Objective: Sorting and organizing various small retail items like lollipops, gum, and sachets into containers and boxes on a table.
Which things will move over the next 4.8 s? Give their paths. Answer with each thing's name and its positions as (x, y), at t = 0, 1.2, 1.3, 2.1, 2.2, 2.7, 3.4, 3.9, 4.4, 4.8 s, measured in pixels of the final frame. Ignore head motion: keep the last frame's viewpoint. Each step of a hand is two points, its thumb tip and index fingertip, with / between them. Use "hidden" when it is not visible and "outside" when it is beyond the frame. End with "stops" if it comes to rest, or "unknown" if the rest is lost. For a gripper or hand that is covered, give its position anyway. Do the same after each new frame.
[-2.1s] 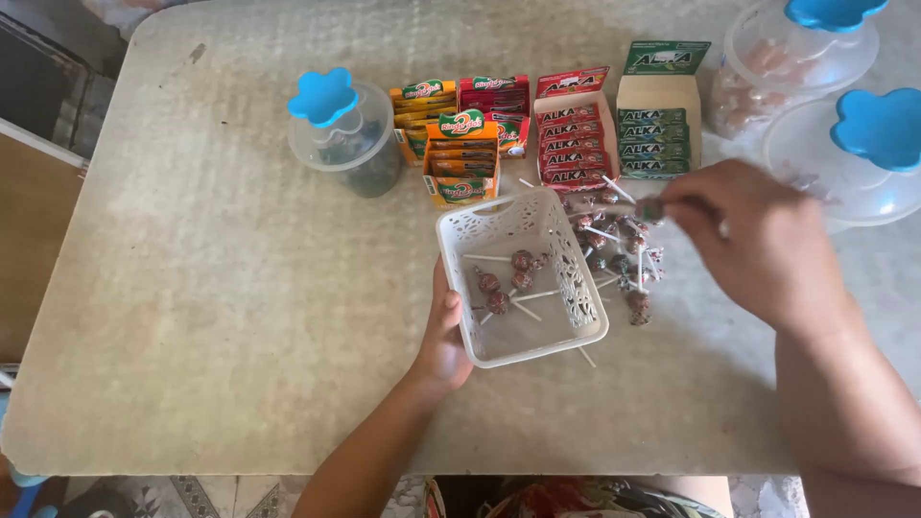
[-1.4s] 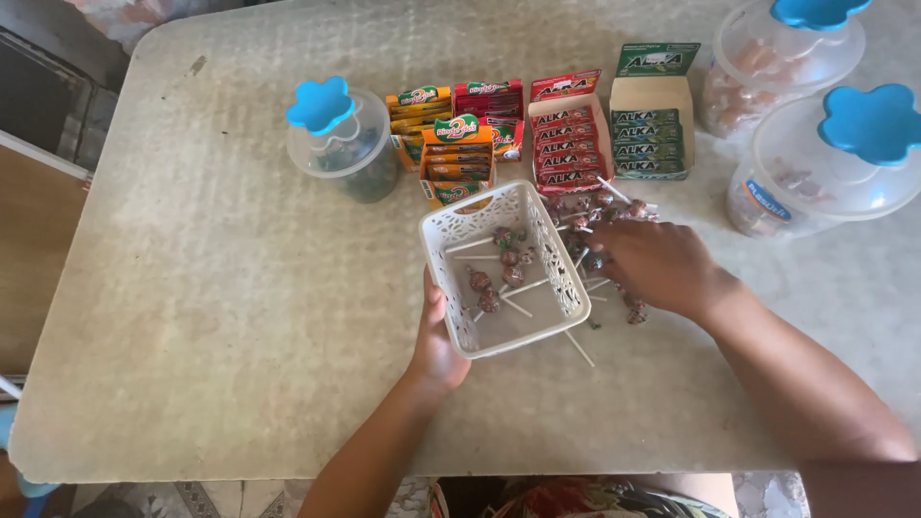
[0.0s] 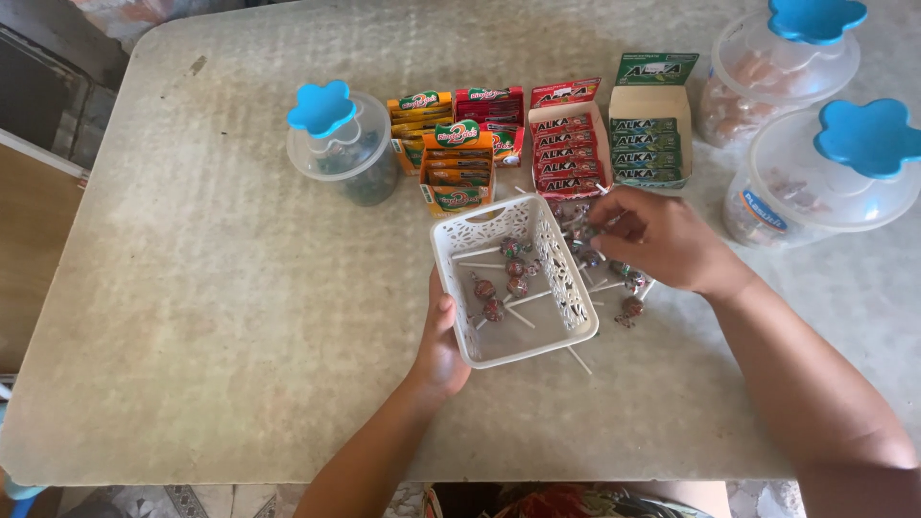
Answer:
wrapped lollipop: (587, 233) (483, 270) (483, 270) hidden hidden hidden hidden hidden hidden hidden
wrapped lollipop: hidden hidden (620, 273) (512, 286) (501, 277) (494, 277) (510, 285) stops
wrapped lollipop: hidden hidden hidden hidden hidden hidden hidden hidden (596, 284) (522, 335)
left hand: (448, 283)/(453, 231) (438, 281)/(440, 233) (442, 291)/(453, 242) (461, 292)/(466, 244) (447, 291)/(452, 242) (439, 286)/(444, 238) (462, 302)/(474, 253) (446, 294)/(454, 244) (461, 303)/(475, 246) (452, 293)/(456, 242)
right hand: (599, 242)/(592, 219) (613, 265)/(613, 261) (624, 251)/(620, 257) (597, 248)/(578, 231) (615, 229)/(596, 215) (583, 264)/(585, 256) (611, 258)/(597, 246) (601, 274)/(599, 265) (602, 303)/(581, 275) (611, 285)/(593, 258)

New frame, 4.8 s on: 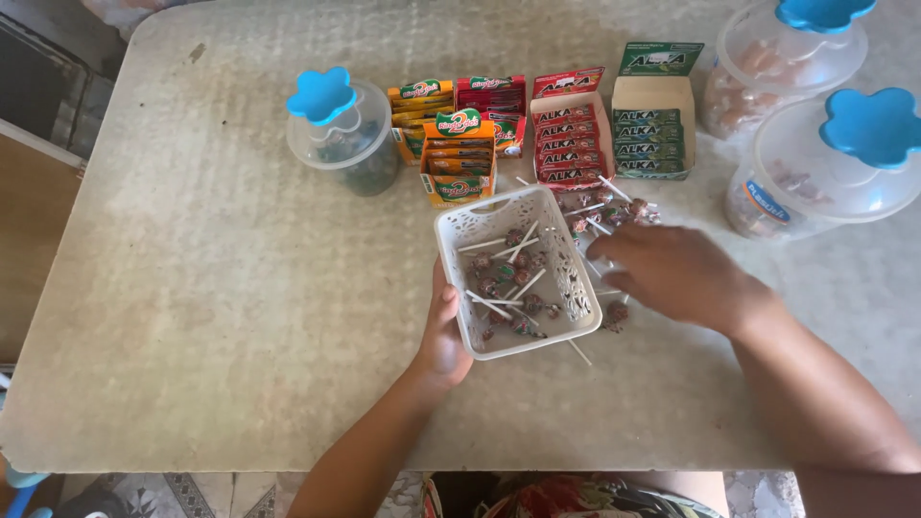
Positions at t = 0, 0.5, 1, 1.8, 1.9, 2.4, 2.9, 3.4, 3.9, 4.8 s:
white plastic basket: (517, 273) (517, 273) (517, 273) (509, 269) (511, 270) (529, 281) (491, 257) (505, 264) (516, 272) (496, 264)
wrapped lollipop: hidden hidden (564, 258) (501, 335) (502, 336) hidden hidden hidden hidden hidden
wrapped lollipop: hidden hidden hidden hidden hidden hidden (557, 329) (557, 329) (571, 308) (596, 270)
right hand: (610, 275)/(593, 248) (595, 287)/(584, 277) (605, 251)/(595, 239) (600, 292)/(589, 289) (608, 279)/(591, 267) (626, 251)/(584, 275) (584, 330)/(585, 299) (632, 286)/(619, 247) (604, 246)/(583, 218) (584, 292)/(592, 269)

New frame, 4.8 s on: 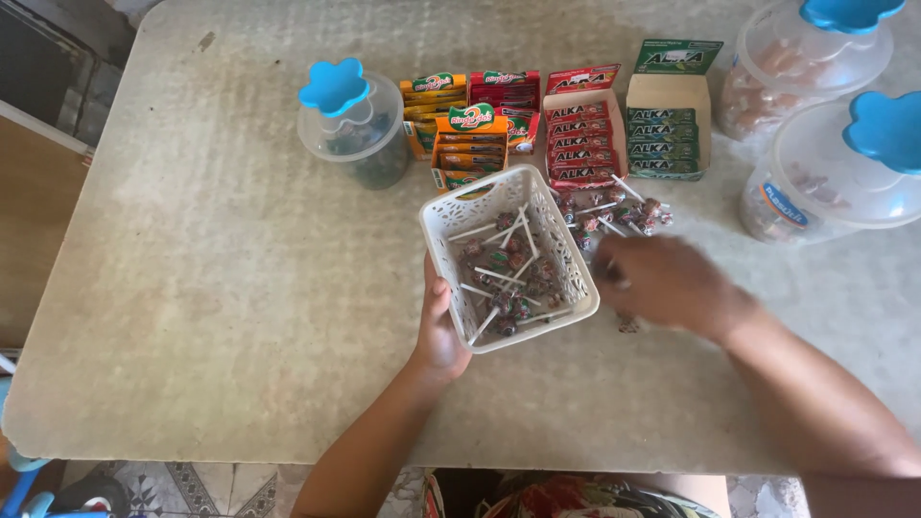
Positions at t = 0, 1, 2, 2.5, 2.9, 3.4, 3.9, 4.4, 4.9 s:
white plastic basket: (508, 260) (556, 298) (572, 307) (574, 311) (518, 269) (538, 278) (510, 261) (519, 267) (520, 266)
left hand: (441, 274)/(442, 221) (506, 313)/(486, 230) (520, 316)/(498, 246) (526, 324)/(503, 247) (459, 294)/(466, 260) (479, 298)/(482, 234) (453, 289)/(445, 236) (458, 278)/(451, 227) (460, 276)/(454, 227)
right hand: (597, 291)/(604, 267) (553, 351)/(516, 330) (551, 305)/(527, 259) (540, 312)/(514, 262) (635, 250)/(639, 232) (646, 284)/(651, 270) (626, 237)/(620, 212) (621, 272)/(609, 247) (633, 279)/(627, 262)

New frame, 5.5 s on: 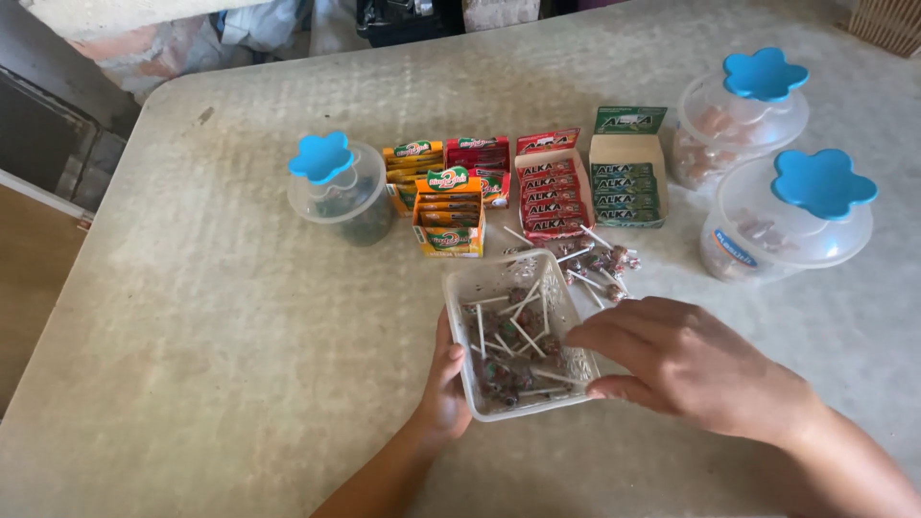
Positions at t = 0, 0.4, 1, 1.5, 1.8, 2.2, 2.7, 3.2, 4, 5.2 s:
white plastic basket: (521, 335) (485, 309) (490, 309) (505, 315) (468, 299) (472, 303) (505, 317) (463, 296) (499, 315) (469, 304)
left hand: (463, 347)/(476, 291) (426, 327)/(421, 281) (432, 324)/(424, 277) (451, 338)/(449, 285) (409, 325)/(407, 282) (412, 326)/(409, 285) (445, 334)/(440, 285) (411, 327)/(415, 288) (444, 337)/(448, 285) (409, 330)/(404, 285)
right hand: (588, 395)/(571, 341) (573, 312)/(562, 281) (577, 303)/(569, 294) (591, 299)/(580, 284) (547, 311)/(541, 282) (549, 307)/(546, 309) (538, 344)/(532, 284) (541, 352)/(537, 308) (602, 268)/(586, 232) (581, 293)/(572, 289)

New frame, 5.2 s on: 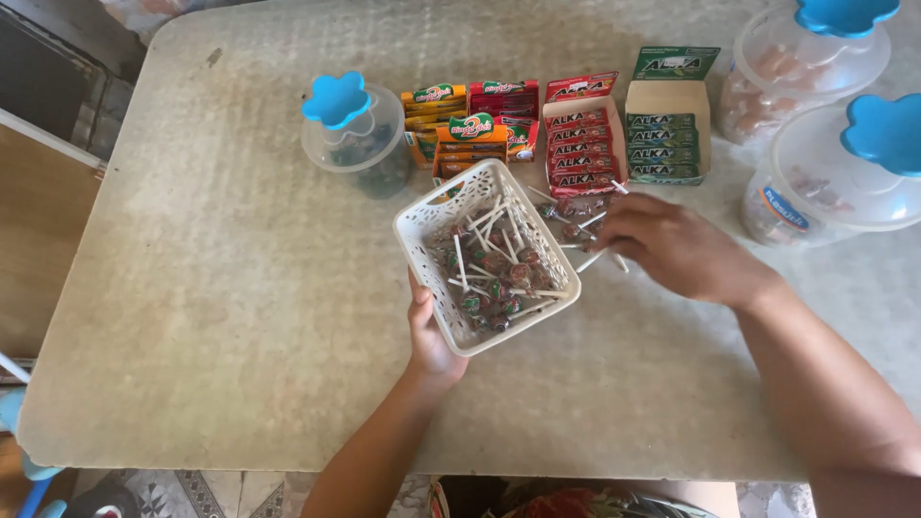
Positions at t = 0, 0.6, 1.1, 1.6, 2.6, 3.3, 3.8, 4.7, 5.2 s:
white plastic basket: (486, 258) (497, 260) (502, 264) (531, 281) (522, 271) (446, 243) (452, 243) (528, 272) (489, 249)
wrapped lollipop: hidden hidden hidden (597, 372) (638, 400) hidden hidden hidden hidden
left hand: (424, 282)/(419, 237) (434, 285)/(435, 245) (438, 279)/(437, 236) (474, 297)/(501, 232) (469, 294)/(463, 240) (389, 281)/(374, 235) (397, 277)/(383, 233) (470, 289)/(476, 235) (433, 271)/(420, 228)
right hand: (607, 248)/(597, 244) (606, 222)/(591, 207) (597, 254)/(593, 250) (599, 257)/(591, 238) (606, 371)/(601, 356) (525, 311)/(533, 253) (500, 298)/(521, 250) (557, 235)/(538, 186) (610, 218)/(593, 199)

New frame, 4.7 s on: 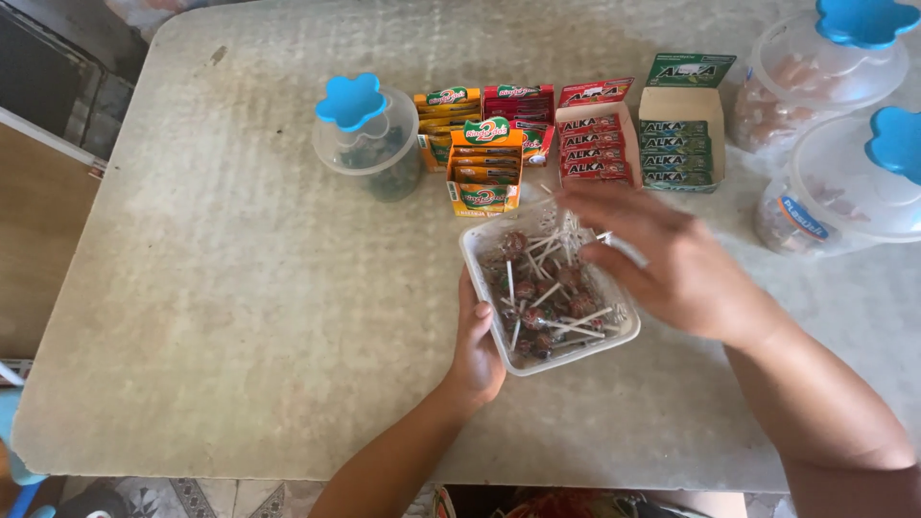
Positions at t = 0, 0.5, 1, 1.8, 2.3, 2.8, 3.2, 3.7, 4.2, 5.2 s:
white plastic basket: (548, 288) (503, 261) (540, 280) (506, 260) (523, 267) (492, 251) (508, 261) (544, 278) (480, 245) (537, 274)
left hand: (490, 306)/(493, 248) (446, 284)/(431, 238) (482, 292)/(469, 239) (447, 278)/(436, 235) (470, 296)/(464, 238) (440, 285)/(438, 245) (454, 293)/(447, 239) (491, 296)/(493, 243) (423, 279)/(409, 236) (479, 304)/(470, 238)
right hand: (584, 253)/(565, 202) (624, 230)/(606, 210) (601, 230)/(590, 204) (576, 247)/(586, 238) (623, 228)/(625, 192) (586, 248)/(572, 223) (626, 250)/(600, 240) (554, 321)/(548, 254) (557, 271)/(554, 236) (637, 234)/(634, 201)

